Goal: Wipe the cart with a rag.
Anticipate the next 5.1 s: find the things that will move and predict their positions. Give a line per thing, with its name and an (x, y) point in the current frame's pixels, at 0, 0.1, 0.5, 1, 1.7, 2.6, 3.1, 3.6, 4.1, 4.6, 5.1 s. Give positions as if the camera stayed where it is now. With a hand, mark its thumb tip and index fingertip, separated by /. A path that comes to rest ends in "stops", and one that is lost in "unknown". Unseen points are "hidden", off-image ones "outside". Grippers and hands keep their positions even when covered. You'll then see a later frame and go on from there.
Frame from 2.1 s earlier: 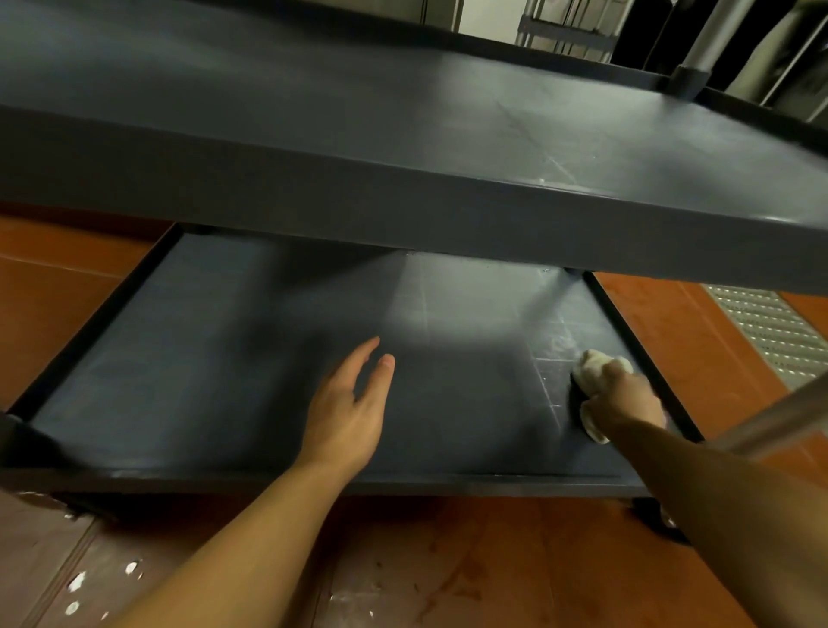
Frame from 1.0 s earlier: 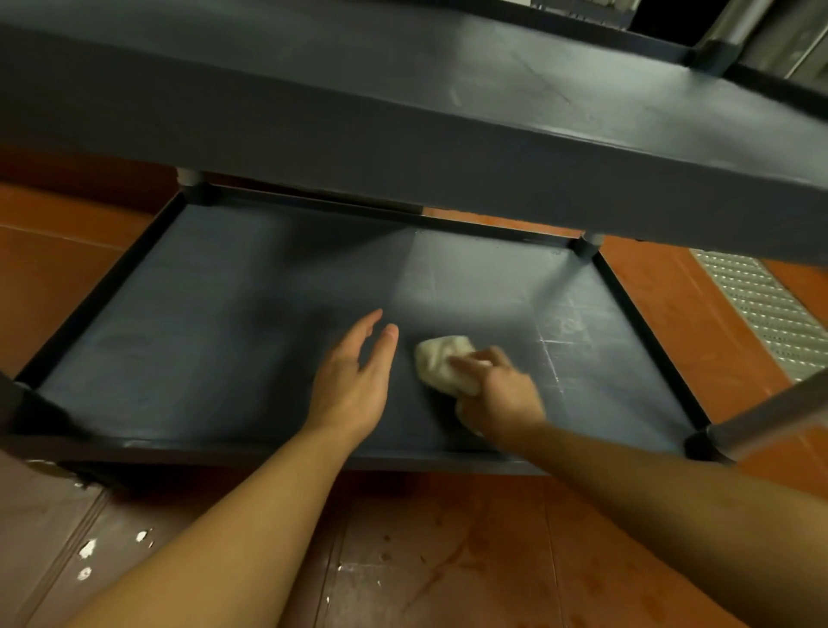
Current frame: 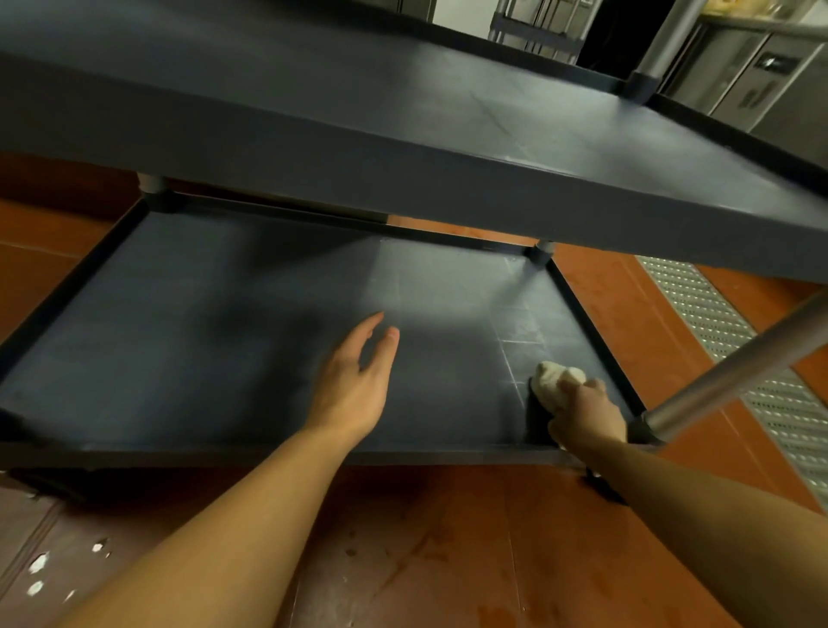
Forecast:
white cloth rag: (554, 387) (514, 375) (386, 352) (478, 364) (460, 370) (468, 389) (339, 293) (590, 55) outside (509, 61) (656, 77)
left hand: (389, 327)/(381, 309) (381, 325)/(373, 307) (360, 320)/(354, 300) (522, 292)/(492, 261) (571, 212)/(544, 199) (552, 270)/(506, 267) outside outside outside outside outside
right hand: (561, 424)/(560, 390) (517, 414)/(515, 373) (404, 381)/(387, 340) (479, 397)/(467, 363) (475, 394)/(469, 357) (479, 388)/(469, 373) (391, 303)/(317, 234) (636, 70)/(596, 27) outside (524, 64)/(522, 50) (652, 65)/(655, 88)

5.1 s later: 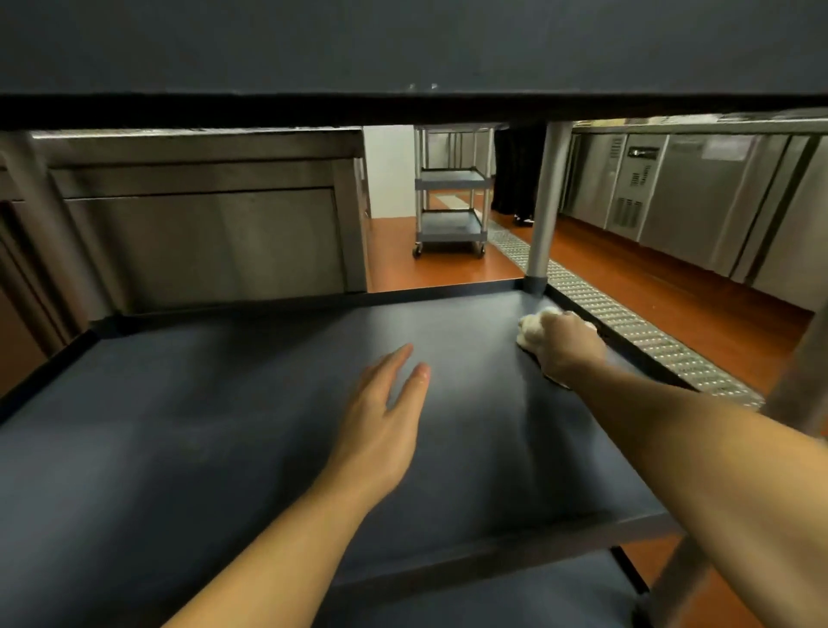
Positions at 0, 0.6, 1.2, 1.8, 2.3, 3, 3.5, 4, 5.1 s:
white cloth rag: (536, 335) (133, 388) outside outside (214, 528) hidden outside (587, 69) outside
left hand: (420, 364)/(414, 337) outside outside outside (17, 433)/outside unknown
right hand: (529, 332)/(539, 340) (150, 404)/(145, 382) outside outside (185, 506)/(170, 507) unknown

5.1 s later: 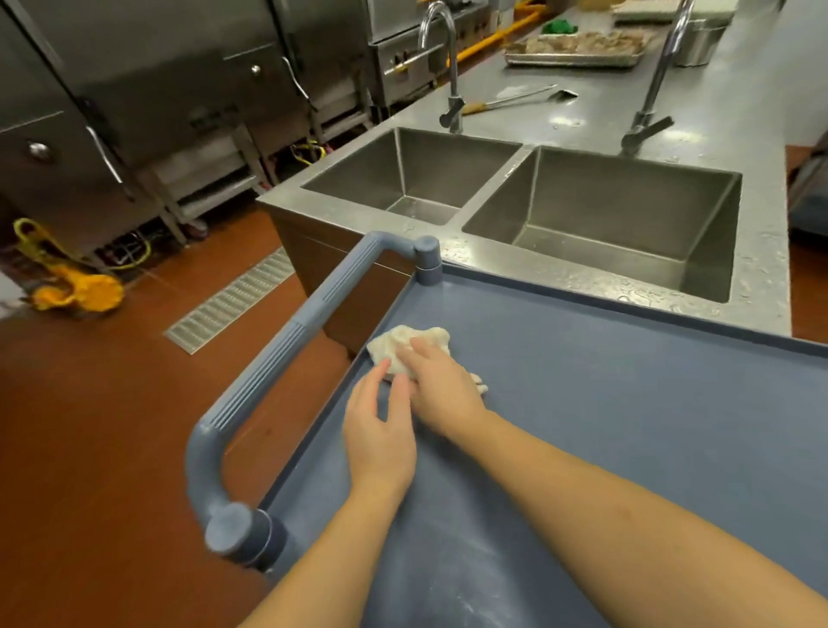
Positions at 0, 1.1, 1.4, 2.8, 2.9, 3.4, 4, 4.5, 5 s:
white cloth rag: (405, 350) outside outside outside outside outside outside outside outside
left hand: (399, 373)/(396, 353) (820, 540)/(813, 501) outside/(800, 627) outside outside outside (822, 580)/(823, 596) outside outside
right hand: (414, 373)/(401, 345) outside outside outside outside outside outside outside outside

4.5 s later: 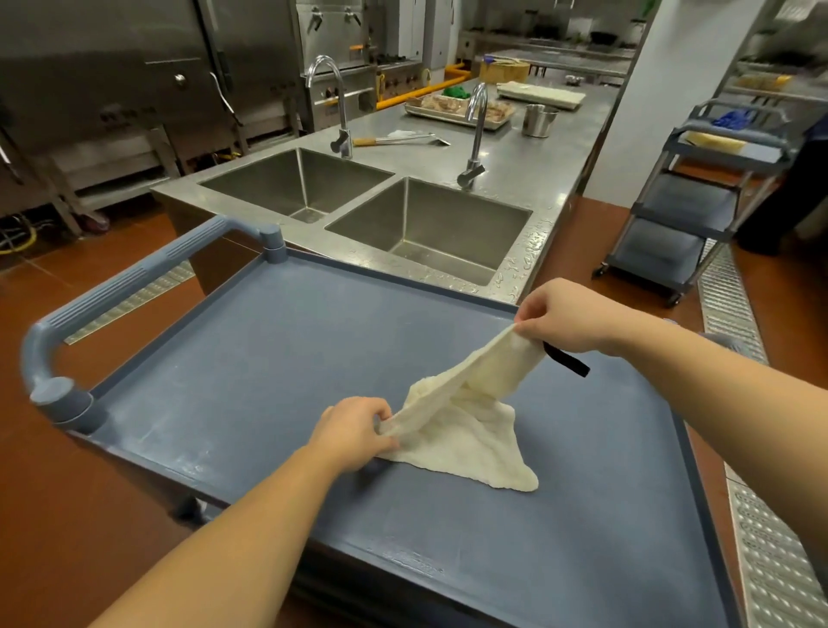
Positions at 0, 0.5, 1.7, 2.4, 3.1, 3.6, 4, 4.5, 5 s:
white cloth rag: (463, 421) (455, 425) outside outside outside outside (738, 204) (672, 181) (652, 164)
left hand: (395, 440)/(386, 432) (378, 419)/(369, 419) (577, 477)/(541, 474) outside outside outside (759, 133)/(754, 138) (674, 135)/(670, 140) (647, 126)/(645, 128)
right hand: (518, 326)/(516, 338) (559, 355)/(559, 364) outside outside outside outside (792, 121)/(780, 131) (717, 127)/(711, 135) (679, 111)/(678, 118)

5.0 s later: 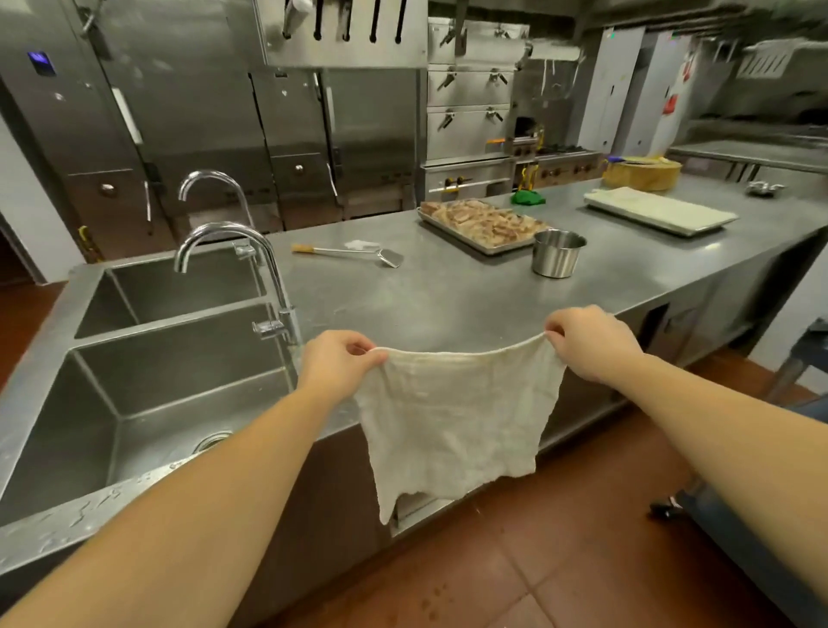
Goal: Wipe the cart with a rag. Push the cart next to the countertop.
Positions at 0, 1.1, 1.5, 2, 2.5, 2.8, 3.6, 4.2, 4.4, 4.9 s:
white cloth rag: (458, 421) (493, 352) (461, 341) (452, 360) (453, 367) (455, 367) (455, 367) (455, 367) (455, 367) hidden
left hand: (387, 350)/(380, 353) (441, 329)/(431, 332) (410, 317)/(406, 320) (400, 335)/(397, 335) (398, 346)/(398, 354) (411, 346)/(400, 338) (454, 379)/(424, 359) (343, 576)/(284, 544) outside outside
right hand: (549, 327)/(548, 340) (530, 291)/(530, 296) (492, 287)/(494, 293) (476, 302)/(475, 309) (469, 323)/(470, 327) (473, 329)/(470, 320) (466, 350)/(450, 327) (359, 512)/(329, 466) outside/(218, 577) outside

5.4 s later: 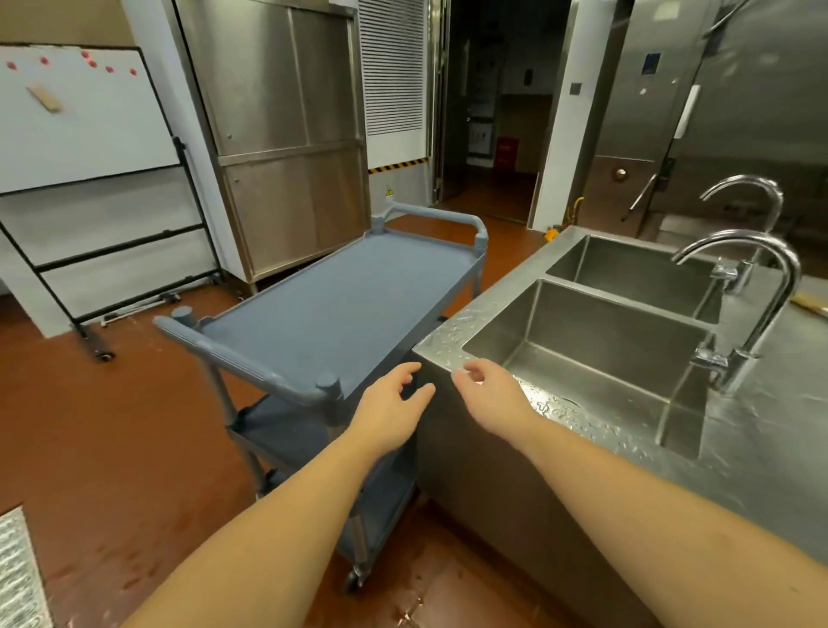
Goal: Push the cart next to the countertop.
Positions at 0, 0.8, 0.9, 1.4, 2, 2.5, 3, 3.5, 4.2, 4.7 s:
blue-gray three-shelf utility cart: (343, 343) (343, 343) (343, 343) (343, 343) (355, 321) (343, 311) (323, 311) (294, 321) (248, 349) (227, 386)
left hand: (429, 380)/(418, 357) (302, 320)/(312, 324) (287, 319)/(296, 321) (245, 340)/(254, 337) (245, 327)/(221, 346) (252, 317)/(233, 337) (246, 319)/(231, 342) (217, 347)/(221, 349) (170, 413)/(164, 407) (123, 507)/(90, 503)
right hand: (455, 369)/(460, 363) (379, 328)/(367, 342) (354, 332)/(346, 351) (254, 339)/(259, 349) (249, 341)/(251, 366) (258, 321)/(266, 346) (257, 322)/(267, 345) (234, 334)/(255, 355) (173, 409)/(212, 410) (160, 460)/(213, 482)

